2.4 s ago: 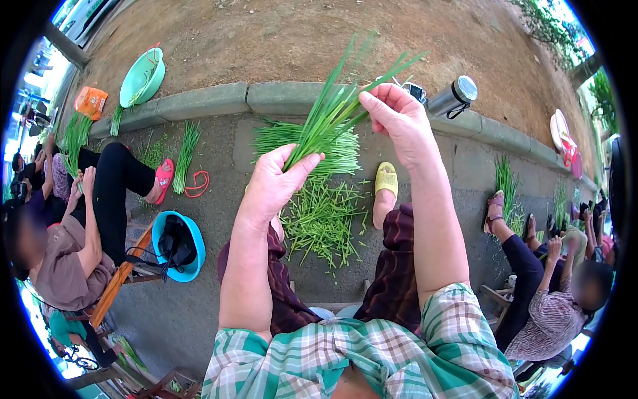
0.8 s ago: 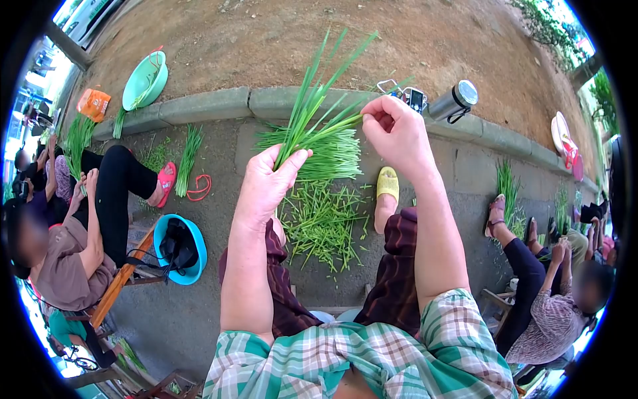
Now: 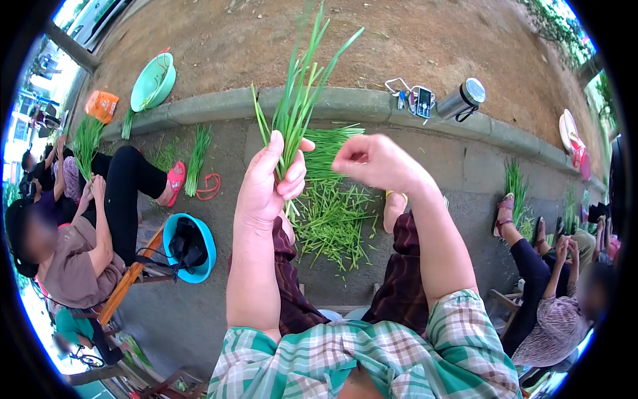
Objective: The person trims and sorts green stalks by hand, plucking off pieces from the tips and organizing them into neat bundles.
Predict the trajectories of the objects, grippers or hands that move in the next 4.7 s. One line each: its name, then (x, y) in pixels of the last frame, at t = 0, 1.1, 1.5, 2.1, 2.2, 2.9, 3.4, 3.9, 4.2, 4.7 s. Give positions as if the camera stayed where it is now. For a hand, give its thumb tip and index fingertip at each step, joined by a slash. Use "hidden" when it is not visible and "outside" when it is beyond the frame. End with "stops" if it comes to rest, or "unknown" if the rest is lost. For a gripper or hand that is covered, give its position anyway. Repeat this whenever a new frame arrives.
bunch of green stalks: (293, 115) (354, 126) (349, 122) (348, 138) (347, 135) (337, 135) (325, 132) (316, 126) (309, 126) (301, 128)
left hand: (275, 134)/(309, 146) (330, 156)/(337, 165) (324, 152)/(326, 162) (319, 164)/(314, 176) (318, 162)/(313, 174) (309, 160)/(304, 173) (304, 155)/(306, 161) (299, 150)/(302, 156) (295, 150)/(297, 155) (291, 149)/(291, 162)
right hand: (339, 166)/(340, 162) (341, 137)/(317, 127) (342, 132)/(321, 122) (420, 86)/(397, 76) (423, 85)/(399, 76) (449, 80)/(425, 73) (460, 84)/(424, 74) (458, 85)/(423, 78) (433, 92)/(420, 91) (414, 113)/(415, 105)

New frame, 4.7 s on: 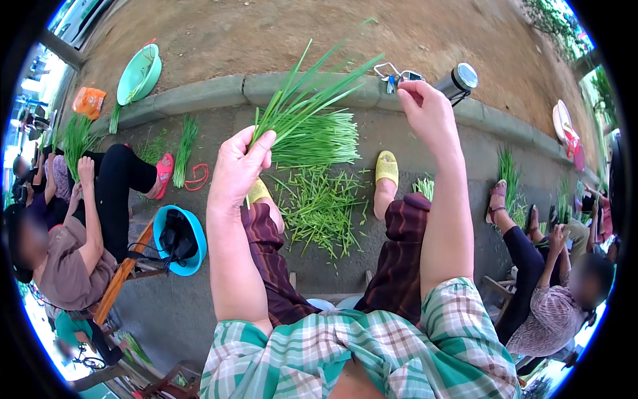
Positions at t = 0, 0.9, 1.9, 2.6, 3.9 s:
bunch of green stalks: (284, 112) (259, 106) (256, 109) (274, 111) (258, 114)
left hand: (273, 134)/(274, 147) (256, 123)/(269, 122) (255, 119)/(272, 115) (274, 126)/(288, 113) (290, 122)/(288, 112)
right hand: (403, 95)/(404, 87) (401, 95)/(402, 95) (406, 69)/(396, 72) (309, 139)/(311, 137) (306, 158)/(303, 132)

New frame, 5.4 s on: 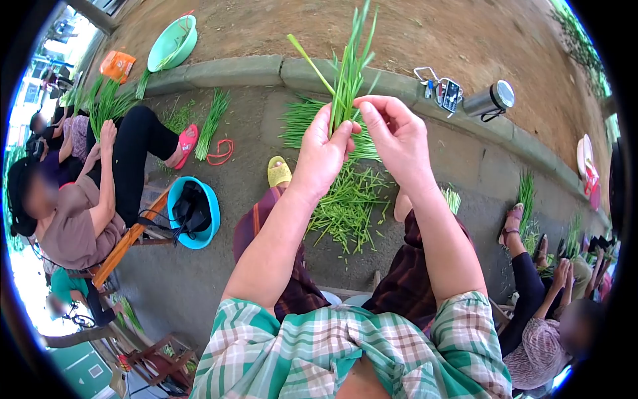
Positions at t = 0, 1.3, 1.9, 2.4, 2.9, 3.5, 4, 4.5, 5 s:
bunch of green stalks: (345, 92) (349, 94) (350, 95) (361, 98) (362, 95) (373, 107) (396, 110) (359, 104) (374, 138)
left hand: (351, 123)/(353, 107) (333, 118)/(335, 113) (334, 120)/(336, 112) (341, 123)/(344, 110) (347, 120)/(355, 111) (360, 128)/(374, 127) (382, 144)/(385, 144) (358, 135)/(366, 136) (349, 136)/(353, 139)
right hand: (365, 107)/(362, 103) (402, 110)/(398, 105) (409, 110)/(408, 103) (412, 103)/(411, 97) (429, 83)/(419, 84) (378, 100)/(354, 117) (405, 87)/(389, 91) (405, 96)/(423, 82) (367, 147)/(359, 132)

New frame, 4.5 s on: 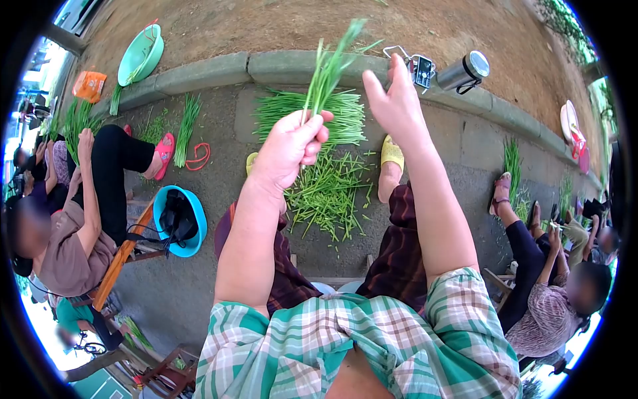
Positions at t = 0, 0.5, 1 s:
bunch of green stalks: (321, 88) (342, 121) (332, 143)
left hand: (323, 119)/(332, 119) (313, 122)/(319, 125) (256, 82)/(289, 86)
right hand: (369, 74)/(387, 58) (336, 131)/(326, 117) (311, 143)/(319, 137)

